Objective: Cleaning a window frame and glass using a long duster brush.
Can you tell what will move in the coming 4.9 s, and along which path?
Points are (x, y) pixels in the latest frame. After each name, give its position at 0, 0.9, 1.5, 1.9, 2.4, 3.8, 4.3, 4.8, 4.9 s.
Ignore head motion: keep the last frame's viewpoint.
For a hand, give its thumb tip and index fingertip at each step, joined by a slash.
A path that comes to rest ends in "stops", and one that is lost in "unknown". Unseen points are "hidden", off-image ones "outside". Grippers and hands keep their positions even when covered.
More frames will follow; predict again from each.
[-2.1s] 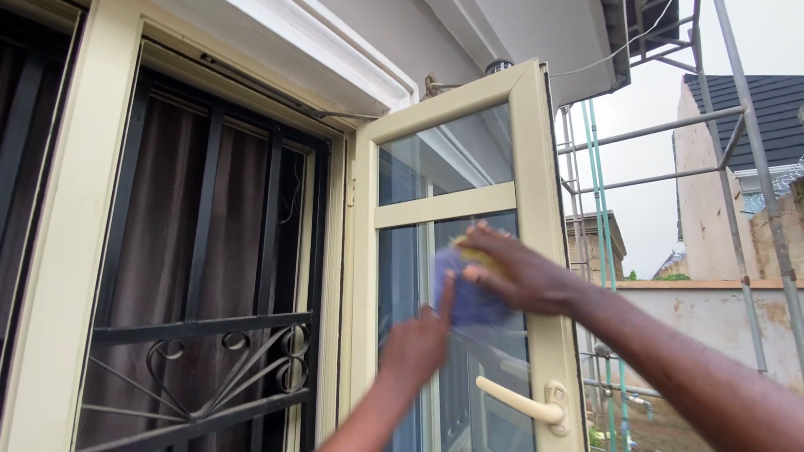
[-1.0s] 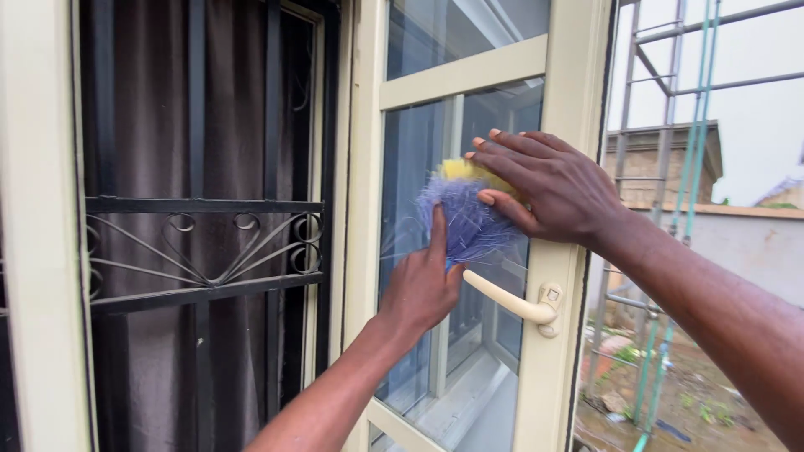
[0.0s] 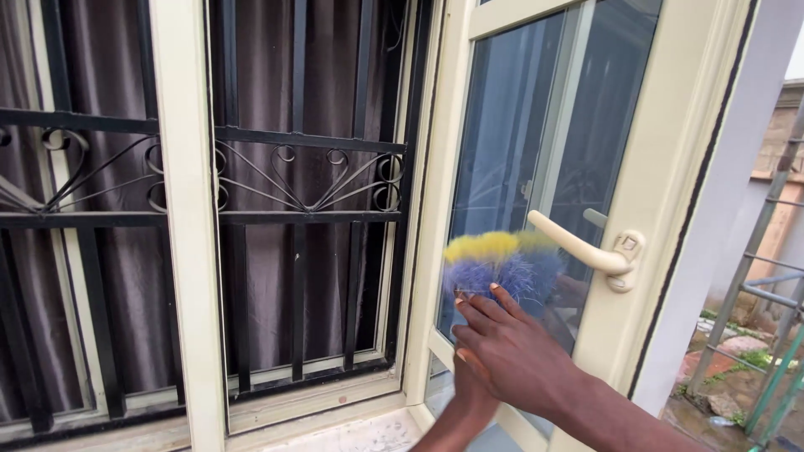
blue and yellow duster brush: (487, 270) (449, 359) outside outside outside (739, 231) outside outside outside
cream-framed glass window sash: (546, 188) (546, 188) (546, 188) (546, 188) (564, 272) (487, 165) (406, 163) (389, 139) (390, 138)
left hand: (508, 328)/(471, 288) (442, 399)/(433, 370) outside outside outside outside outside outside outside
right hand: (465, 357)/(463, 332) (415, 283)/(396, 290) outside outside outside outside/(751, 208) outside/(758, 73) outside outside

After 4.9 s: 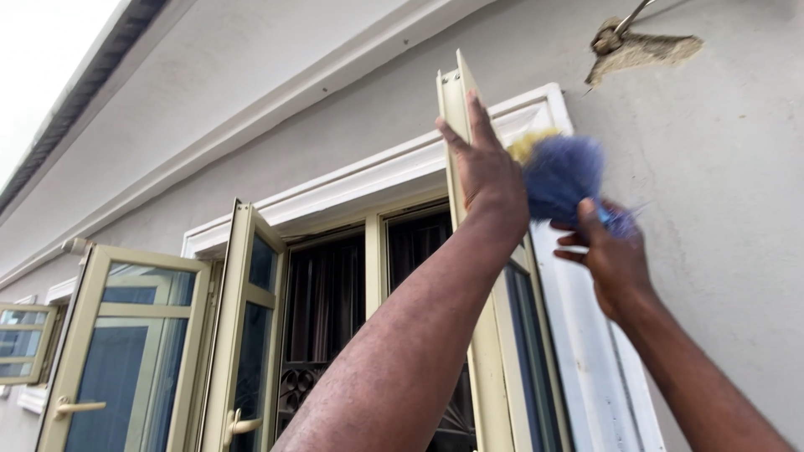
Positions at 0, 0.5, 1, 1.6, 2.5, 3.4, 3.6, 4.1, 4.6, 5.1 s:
blue and yellow duster brush: (563, 180) (531, 129) (490, 144) (500, 189) (478, 209) (449, 208) (480, 271) (501, 275) (485, 267) (516, 355)
cream-framed glass window sash: (505, 345) (472, 335) (458, 324) (466, 314) (461, 317) (479, 352) (485, 354) (485, 346) (485, 355) (474, 359)
left hand: (489, 190)/(484, 145) (433, 198)/(439, 151) (426, 208)/(420, 161) (421, 178)/(402, 143) (421, 224)/(412, 191) (418, 254)/(403, 226) (416, 252)/(407, 224) (417, 270)/(396, 243) (424, 312)/(412, 281) (427, 353)/(412, 323)
right hand: (582, 205)/(576, 202) (546, 162)/(544, 149) (510, 158)/(521, 145) (508, 193)/(514, 193) (488, 203)/(491, 211) (458, 240)/(474, 217) (488, 275)/(496, 265) (516, 275)/(524, 279) (507, 268)/(505, 277) (530, 324)/(539, 333)

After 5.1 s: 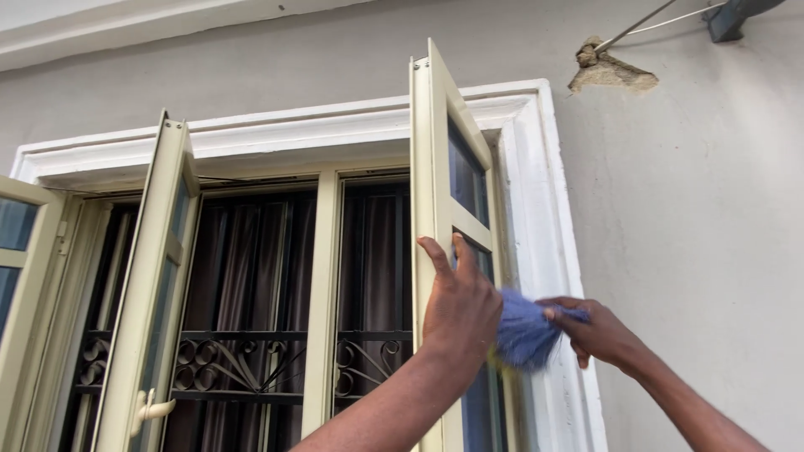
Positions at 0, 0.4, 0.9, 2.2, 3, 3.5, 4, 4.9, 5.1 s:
blue and yellow duster brush: (525, 329) (520, 387) (498, 383) (475, 202) (407, 317) outside outside outside outside
cream-framed glass window sash: (460, 333) (460, 334) (469, 337) (554, 329) (333, 296) (350, 308) (274, 397) stops
left hand: (470, 324)/(456, 292) (471, 377)/(450, 361) (483, 412)/(466, 397) (438, 430)/(436, 432) outside outside outside outside outside
right hand: (547, 300)/(545, 308) (526, 353)/(541, 360) (503, 379)/(513, 368) (500, 269)/(468, 236) (442, 368)/(431, 304) outside outside outside outside

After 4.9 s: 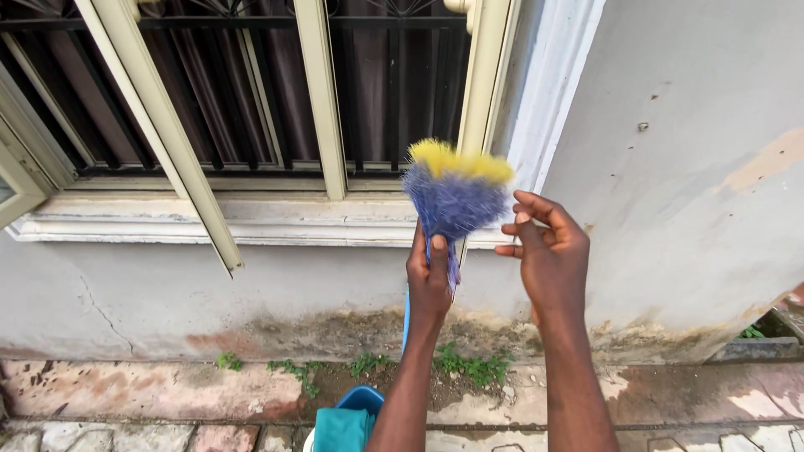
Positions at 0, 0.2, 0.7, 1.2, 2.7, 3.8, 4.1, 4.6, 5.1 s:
blue and yellow duster brush: (454, 198) (437, 258) (445, 273) (461, 274) (491, 282) outside outside (533, 92) (523, 122)
cream-framed glass window sash: (490, 63) (490, 63) (490, 63) (490, 63) (490, 63) outside outside outside outside
left hand: (436, 240)/(437, 214) (426, 283)/(435, 273) (443, 310)/(419, 286) (446, 310)/(423, 289) (542, 325)/(529, 307) outside outside (543, 53)/(535, 1) (563, 149)/(543, 98)
right hand: (515, 219)/(513, 197) (492, 240)/(479, 230) (494, 267)/(482, 262) (464, 316)/(459, 325) (548, 297)/(529, 311) outside outside (559, 101)/(556, 114) unknown

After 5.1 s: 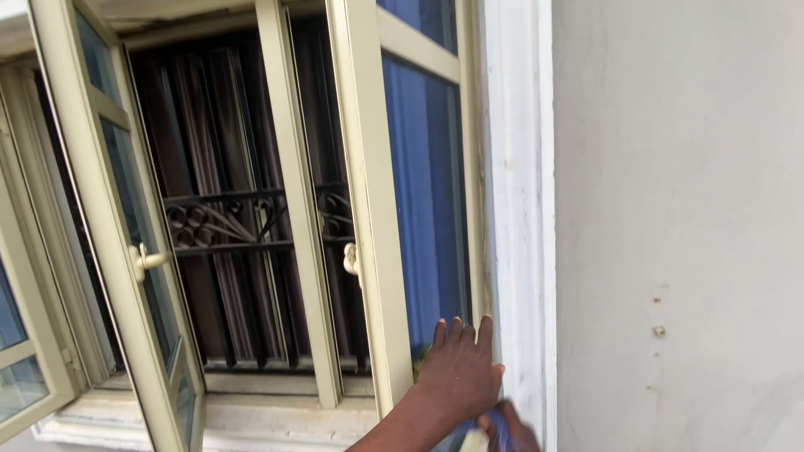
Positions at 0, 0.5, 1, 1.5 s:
blue and yellow duster brush: (487, 333) (491, 355) (487, 357) outside
left hand: (497, 370)/(477, 318) (489, 366)/(471, 324) (477, 367)/(473, 337) (503, 409)/(496, 375)

